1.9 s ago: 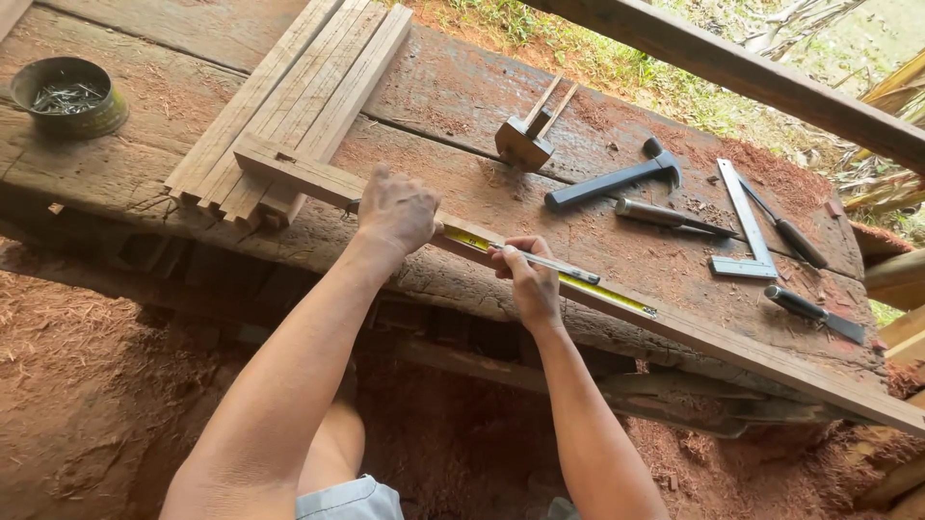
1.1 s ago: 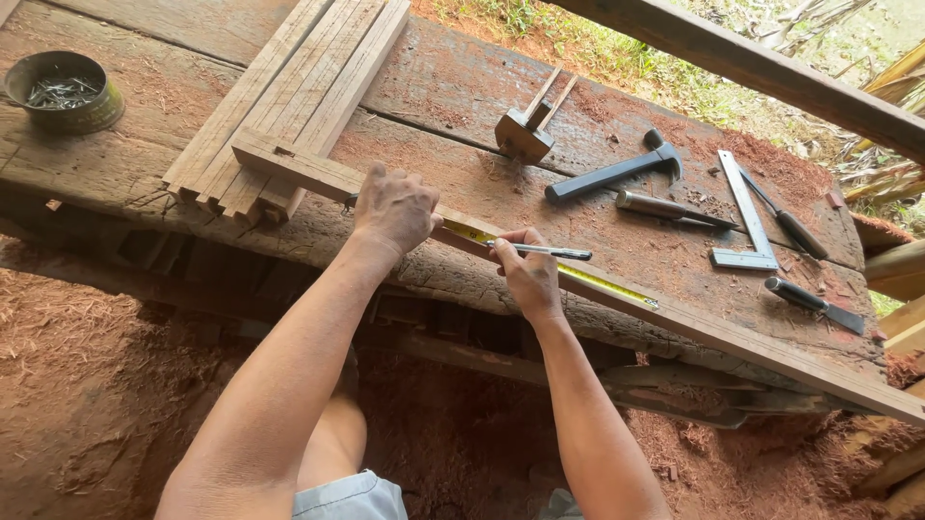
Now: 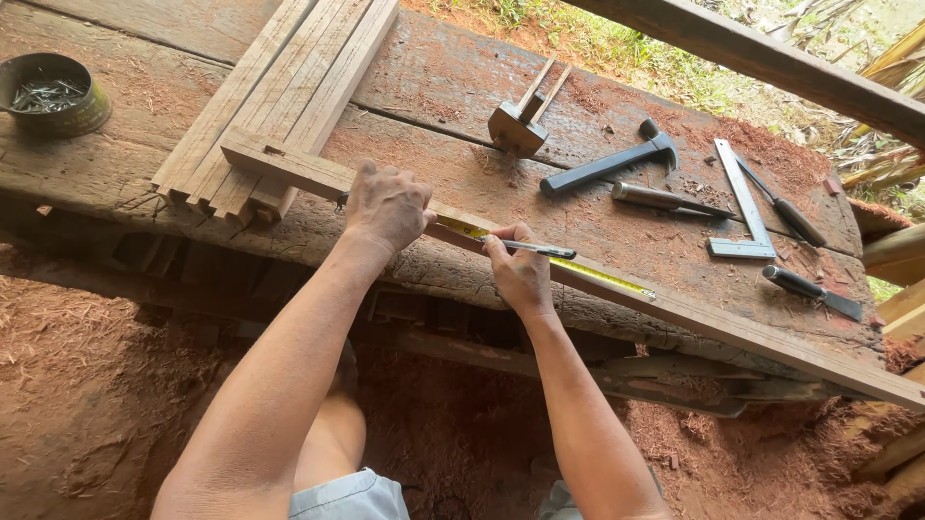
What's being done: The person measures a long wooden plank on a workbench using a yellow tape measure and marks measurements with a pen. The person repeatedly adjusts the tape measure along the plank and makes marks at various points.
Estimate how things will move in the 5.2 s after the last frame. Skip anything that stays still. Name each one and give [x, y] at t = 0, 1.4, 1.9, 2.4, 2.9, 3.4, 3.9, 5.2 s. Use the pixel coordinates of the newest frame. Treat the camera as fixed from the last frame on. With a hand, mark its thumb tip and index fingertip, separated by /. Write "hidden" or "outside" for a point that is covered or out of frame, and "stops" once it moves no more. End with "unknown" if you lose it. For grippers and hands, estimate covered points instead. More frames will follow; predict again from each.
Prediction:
long wooden plank with mortise holes: [578, 282] [578, 268] [646, 294] [691, 311] [705, 320] stops
yellow tape measure: [464, 228] [487, 190] [489, 219] [470, 252] [473, 258] [472, 260] [488, 252] [480, 257]
silver and black pen: [528, 247] [553, 285] [644, 308] [704, 326] [660, 311] stops
left hand: [433, 217]/[411, 213] [434, 201]/[416, 207] [426, 215]/[403, 210] [402, 241]/[375, 234] [391, 244]/[363, 238] [391, 241]/[362, 238] [418, 232]/[396, 223] [414, 238]/[395, 231]
right hand: [490, 235]/[491, 238] [526, 273]/[553, 247] [619, 302]/[641, 279] [689, 295]/[691, 286] [627, 294]/[626, 287] [622, 296]/[623, 287] [633, 295]/[634, 285] [630, 299]/[628, 289]

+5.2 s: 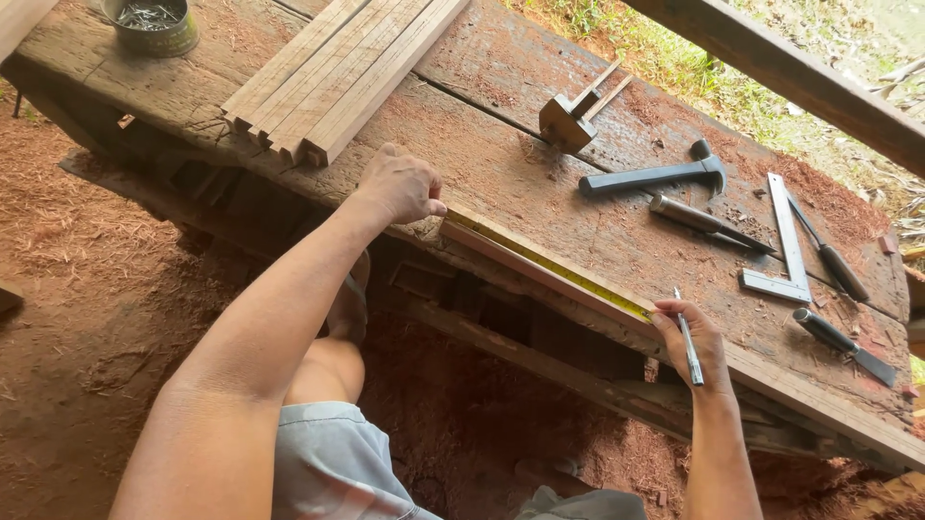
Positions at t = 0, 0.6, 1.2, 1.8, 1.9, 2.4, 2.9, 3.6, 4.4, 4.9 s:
yellow tape measure: [509, 247] [514, 249] [523, 252] [531, 251] [521, 246] [506, 232] stops
silver and black pen: [687, 338] [685, 337] [686, 337] [665, 450] [581, 497] [534, 463] [555, 466] [699, 315] stops
left hand: [448, 215]/[431, 206] [460, 227]/[434, 218] [462, 226]/[444, 215] [465, 224]/[442, 218] [460, 223]/[430, 218] [451, 214]/[428, 204] stops
right hand: [654, 316]/[654, 307] [653, 317]/[653, 308] [652, 316]/[656, 304] [647, 402]/[637, 397] [556, 448]/[543, 439] [525, 441]/[511, 440] [538, 434]/[536, 424] [669, 307]/[665, 306] stops

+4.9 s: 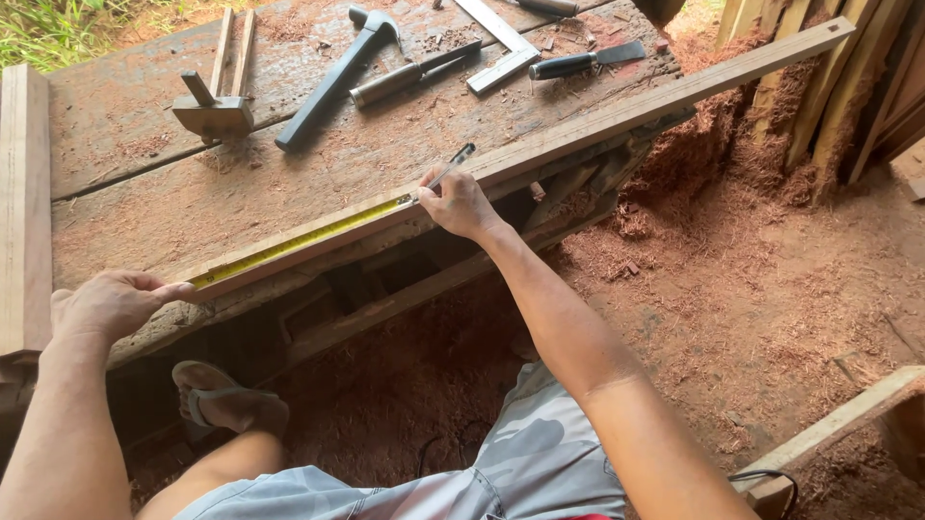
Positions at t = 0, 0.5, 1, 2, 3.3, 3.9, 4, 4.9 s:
yellow tape measure: [267, 256] [267, 257] [260, 260] [259, 258] [263, 259] [259, 259] [260, 258] [250, 264]
silver and black pen: [444, 172] [445, 175] [446, 164] [504, 379] [505, 381] [502, 381] [502, 381] [499, 319]
left hand: [189, 292]/[173, 304] [190, 294]/[167, 304] [187, 297]/[169, 308] [184, 299]/[159, 301] [184, 300]/[161, 300] [183, 300]/[162, 303] [184, 299]/[162, 303] [177, 303]/[154, 302]
right hand: [423, 190]/[424, 191] [423, 190]/[427, 191] [429, 197]/[436, 207] [486, 397]/[486, 397] [486, 402]/[486, 399] [481, 401]/[482, 399] [480, 401]/[480, 400] [469, 321]/[467, 316]

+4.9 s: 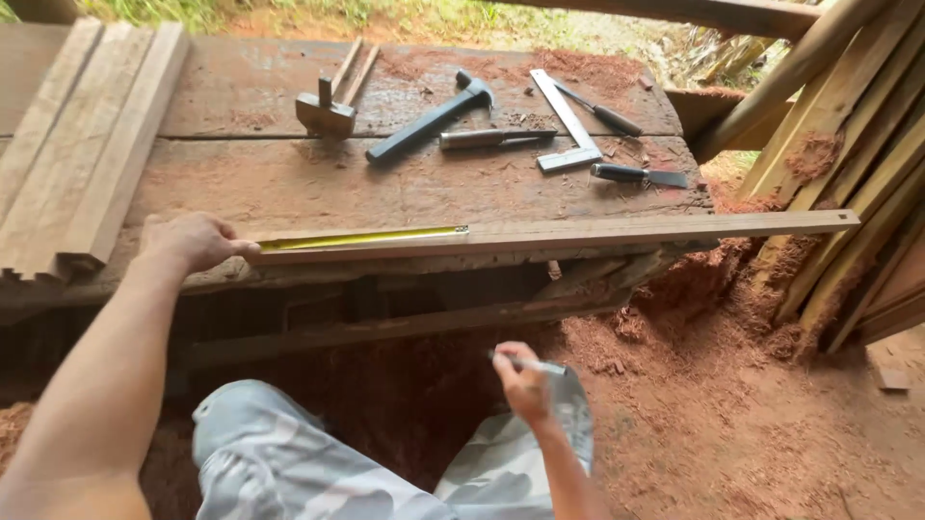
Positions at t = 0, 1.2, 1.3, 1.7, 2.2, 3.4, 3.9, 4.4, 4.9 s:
yellow tape measure: [327, 240] [327, 241] [327, 252] [345, 254] [353, 249] [343, 247] [314, 161] [358, 195] [363, 243]
silver and black pen: [528, 363] [627, 217] [629, 188] [578, 166] hidden [569, 272] [528, 277] [545, 286] [584, 323]
metal try square: [568, 121] [568, 121] [568, 121] [567, 130] [575, 107] [522, 219] [500, 208] [516, 212] [569, 240]
left hand: [258, 252]/[235, 245] [262, 235]/[243, 243] [262, 243]/[245, 251] [271, 252]/[252, 261] [287, 255]/[269, 260] [281, 258]/[267, 263] [277, 205]/[271, 219] [296, 200]/[291, 205] [295, 243]/[292, 247]
right hand: [499, 356]/[499, 350] [617, 223]/[609, 220] [621, 196]/[618, 198] [576, 173]/[596, 171] [587, 147]/[603, 145] [548, 278]/[548, 275] [506, 279]/[505, 273] [518, 288]/[520, 283] [565, 312]/[562, 308]

